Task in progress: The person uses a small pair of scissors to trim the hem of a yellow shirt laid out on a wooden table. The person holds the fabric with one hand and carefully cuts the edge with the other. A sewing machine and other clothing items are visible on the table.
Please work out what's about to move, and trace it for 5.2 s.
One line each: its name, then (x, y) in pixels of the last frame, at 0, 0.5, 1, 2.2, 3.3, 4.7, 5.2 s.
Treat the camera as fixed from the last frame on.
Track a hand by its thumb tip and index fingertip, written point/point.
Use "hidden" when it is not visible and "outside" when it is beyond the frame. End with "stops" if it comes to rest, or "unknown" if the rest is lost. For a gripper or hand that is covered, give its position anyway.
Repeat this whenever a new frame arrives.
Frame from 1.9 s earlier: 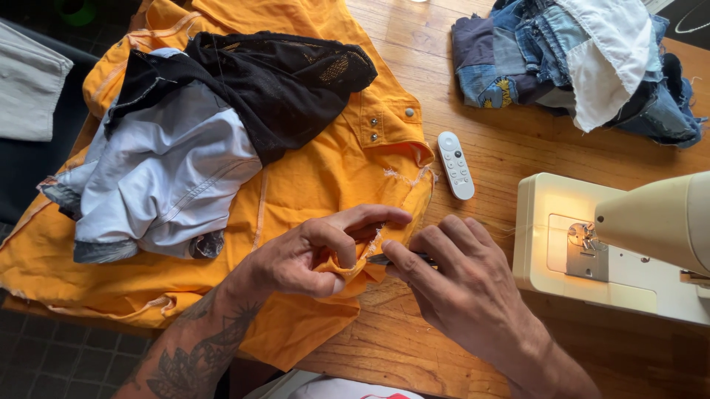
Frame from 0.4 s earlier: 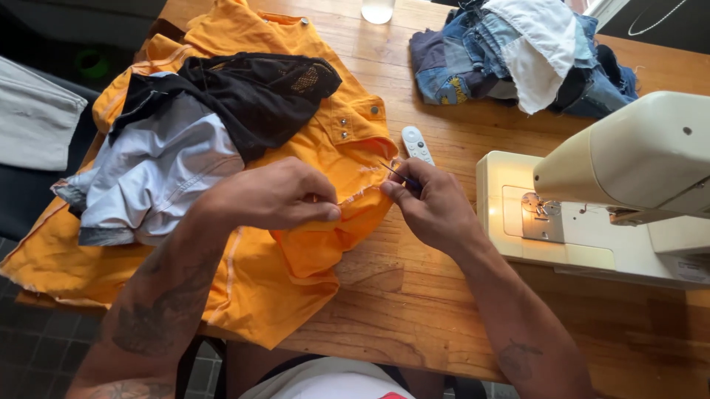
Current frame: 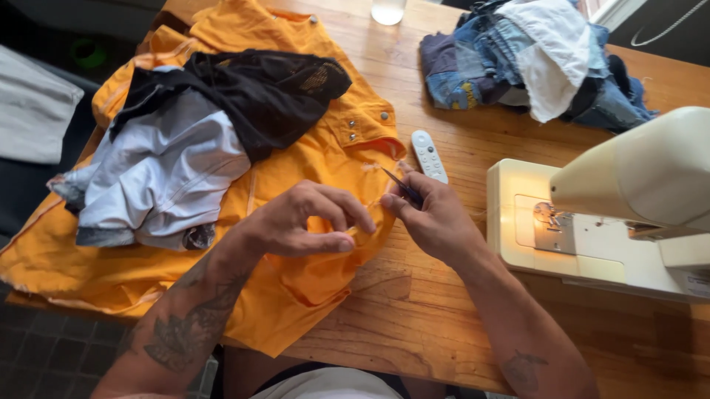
small dark scissors (thread snips): (408, 193) (377, 220) (368, 231) (368, 233) (367, 234) (396, 218) (396, 219)
right hand: (387, 195)/(389, 200) (376, 232)/(375, 206) (388, 223)/(364, 212) (382, 225)/(365, 216) (384, 226)/(369, 219) (393, 229)/(381, 218) (392, 223)/(385, 215)

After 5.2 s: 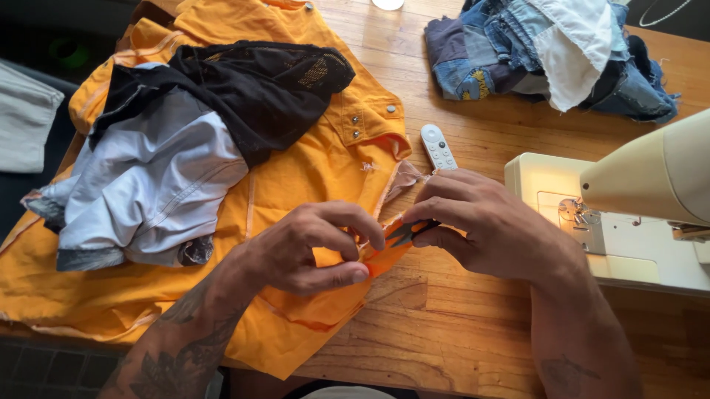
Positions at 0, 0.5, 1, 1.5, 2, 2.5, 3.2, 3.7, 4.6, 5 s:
small dark scissors (thread snips): (417, 229) (398, 235) (383, 242) (376, 241) (387, 240) stops
right hand: (413, 234)/(405, 225) (412, 232)/(390, 218) (399, 236)/(384, 223) (389, 245)/(380, 228) (412, 234)/(385, 221) (401, 241)/(387, 227) stops

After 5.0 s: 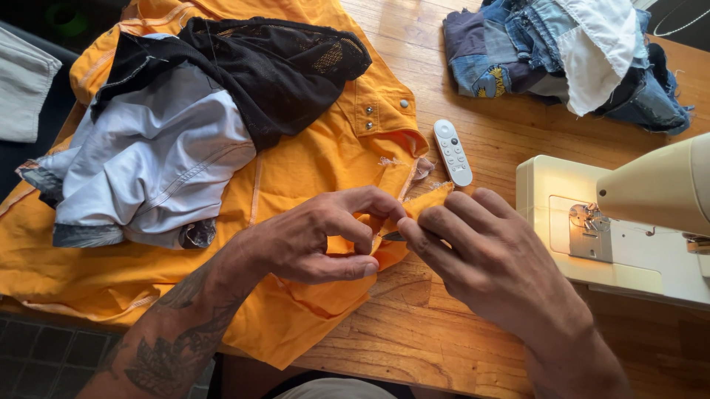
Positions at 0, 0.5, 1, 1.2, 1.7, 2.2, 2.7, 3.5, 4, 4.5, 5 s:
small dark scissors (thread snips): (399, 237) (401, 235) (398, 236) (398, 235) (400, 236) (400, 236) (402, 234) (386, 233) (402, 235) (395, 234) (396, 233)
right hand: (415, 240)/(403, 221) (424, 233)/(406, 219) (412, 239)/(401, 223) (416, 233)/(402, 221) (416, 237)/(401, 221) (420, 235)/(402, 220) (422, 228)/(401, 212) (403, 233)/(394, 220) (428, 228)/(406, 218) (413, 234)/(400, 220) (413, 236)/(401, 220)

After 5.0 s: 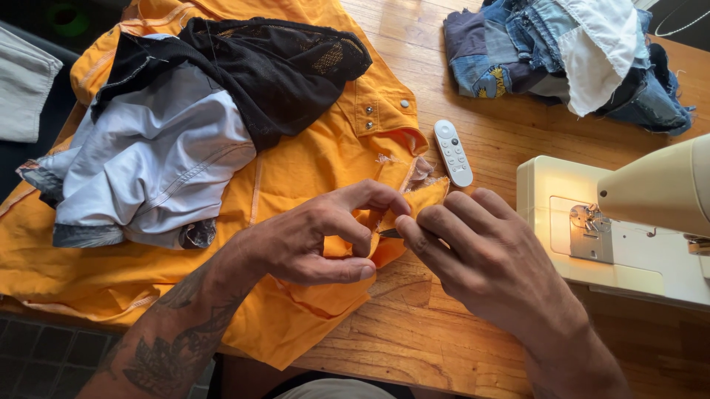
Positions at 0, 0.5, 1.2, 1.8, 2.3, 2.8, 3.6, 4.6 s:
yellow shirt: (280, 174) (280, 175) (272, 180) (236, 193) (212, 200) (227, 196) (235, 201) (238, 194)
small dark scissors (thread snips): (396, 234) (400, 235) (393, 233) (383, 235) (366, 250) (403, 223) (370, 220) (365, 211)
left hand: (377, 269)/(351, 273) (375, 269)/(351, 271) (371, 269)/(348, 271) (362, 272)/(344, 274) (337, 296)/(329, 300) (342, 283)/(332, 291) (342, 283)/(325, 288) (339, 284)/(320, 286)
right hand: (414, 237)/(402, 221) (424, 231)/(407, 221) (417, 231)/(401, 220) (413, 238)/(382, 223) (382, 256)/(367, 240) (407, 240)/(419, 242) (368, 233)/(353, 217) (360, 223)/(344, 216)

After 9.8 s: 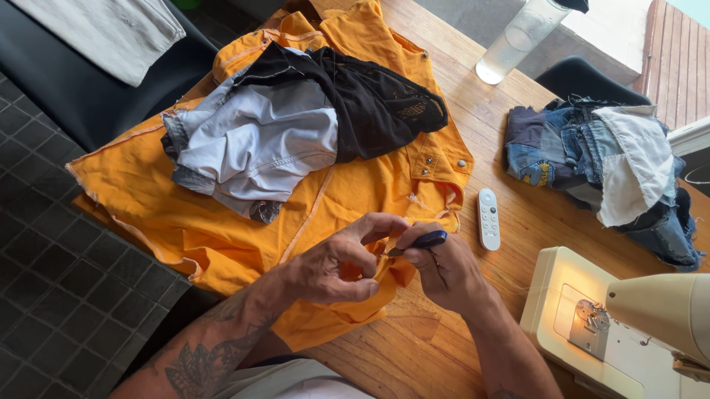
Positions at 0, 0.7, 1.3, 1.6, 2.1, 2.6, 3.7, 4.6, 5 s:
yellow shirt: (322, 185) (323, 186) (323, 186) (323, 186) (322, 186) (317, 189) (350, 187) stops
small dark scissors (thread snips): (420, 242) (422, 242) (415, 244) (417, 244) (418, 246) (443, 258) (469, 282) (474, 233) (451, 262)
left hand: (377, 289)/(359, 287) (375, 289)/(357, 287) (376, 291)/(356, 287) (377, 291)/(357, 288) (377, 291)/(357, 287) (380, 282)/(373, 286) (439, 296)/(412, 271) (423, 261)/(405, 262) (419, 254)/(407, 259)
right hand: (407, 247)/(396, 239) (409, 248)/(396, 241) (402, 249)/(390, 242) (402, 249)/(391, 241) (402, 252)/(393, 242) (431, 267)/(427, 247) (444, 279)/(447, 282) (463, 237)/(448, 238) (464, 267)/(427, 273)

